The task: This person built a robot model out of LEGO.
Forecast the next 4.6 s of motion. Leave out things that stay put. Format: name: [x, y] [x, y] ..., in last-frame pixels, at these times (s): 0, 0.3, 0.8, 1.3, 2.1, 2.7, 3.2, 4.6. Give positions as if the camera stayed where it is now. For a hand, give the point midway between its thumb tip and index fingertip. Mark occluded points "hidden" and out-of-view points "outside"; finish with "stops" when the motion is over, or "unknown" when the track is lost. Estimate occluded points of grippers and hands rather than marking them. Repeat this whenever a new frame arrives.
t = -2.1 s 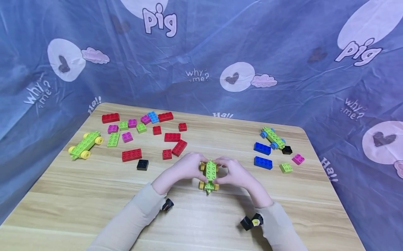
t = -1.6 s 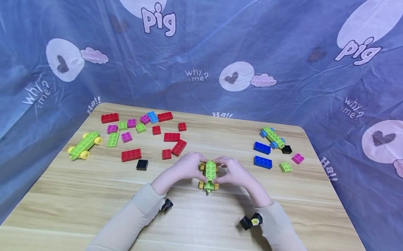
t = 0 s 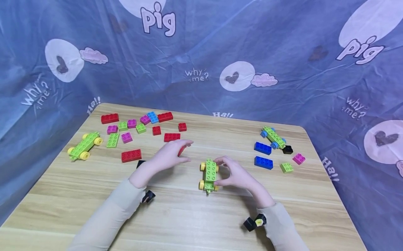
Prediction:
small red square brick: [167, 154] [167, 154] [167, 154] [167, 154] [167, 150] [182, 146] [202, 149] [211, 161]
left hand: [195, 152] [182, 152] [175, 152] [173, 154] [174, 150] [192, 146] [210, 148] [213, 160]

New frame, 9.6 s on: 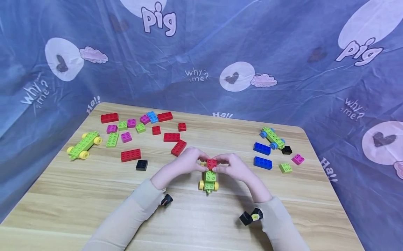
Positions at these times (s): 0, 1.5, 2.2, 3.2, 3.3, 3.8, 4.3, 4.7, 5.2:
green yellow-wheeled LEGO car with stacked bricks: [210, 176] [209, 176] [209, 176] [210, 176] [211, 176] [217, 172] [232, 162] [241, 159] [242, 161]
small red square brick: [212, 164] [212, 164] [211, 164] [212, 163] [213, 163] [218, 160] [236, 152] [244, 149] [246, 150]
right hand: [216, 166] [216, 167] [216, 166] [214, 165] [214, 165] [222, 161] [239, 152] [248, 149] [250, 150]

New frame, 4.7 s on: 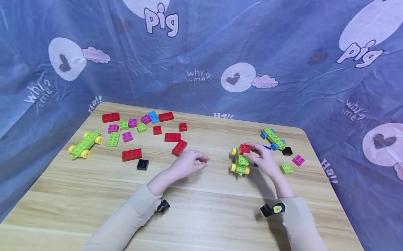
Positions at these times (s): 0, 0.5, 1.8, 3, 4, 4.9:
flat green LEGO chassis with yellow wheels: [86, 144] [86, 144] [86, 144] [86, 144] [86, 144] [126, 129]
left hand: [212, 164] [208, 164] [153, 139] [88, 134] [87, 140] [128, 126]
right hand: [249, 149] [250, 150] [249, 151] [249, 151] [250, 151] [241, 144]

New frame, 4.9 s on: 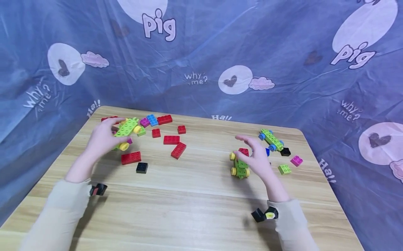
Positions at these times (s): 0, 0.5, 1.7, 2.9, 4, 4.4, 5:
flat green LEGO chassis with yellow wheels: [125, 132] [166, 147] [194, 172] [196, 177] [196, 180] stops
left hand: [127, 129] [171, 143] [200, 170] [202, 172] [196, 171] stops
right hand: [239, 145] [212, 155] [205, 168] [206, 171] [205, 172] [204, 173] [202, 174]

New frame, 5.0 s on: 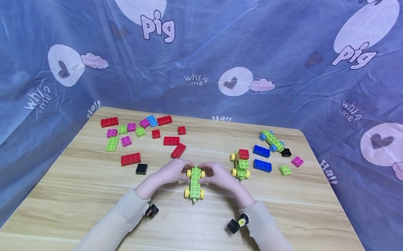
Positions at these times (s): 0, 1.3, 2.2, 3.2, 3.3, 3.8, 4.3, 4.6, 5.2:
small magenta square brick: [126, 141] [126, 141] [126, 141] [126, 141] [126, 141] [126, 141] [126, 141] [127, 140] [146, 140]
left hand: [196, 175] [175, 155] [127, 133] [128, 139] [128, 139] [130, 140] [130, 140] [131, 138] [150, 139]

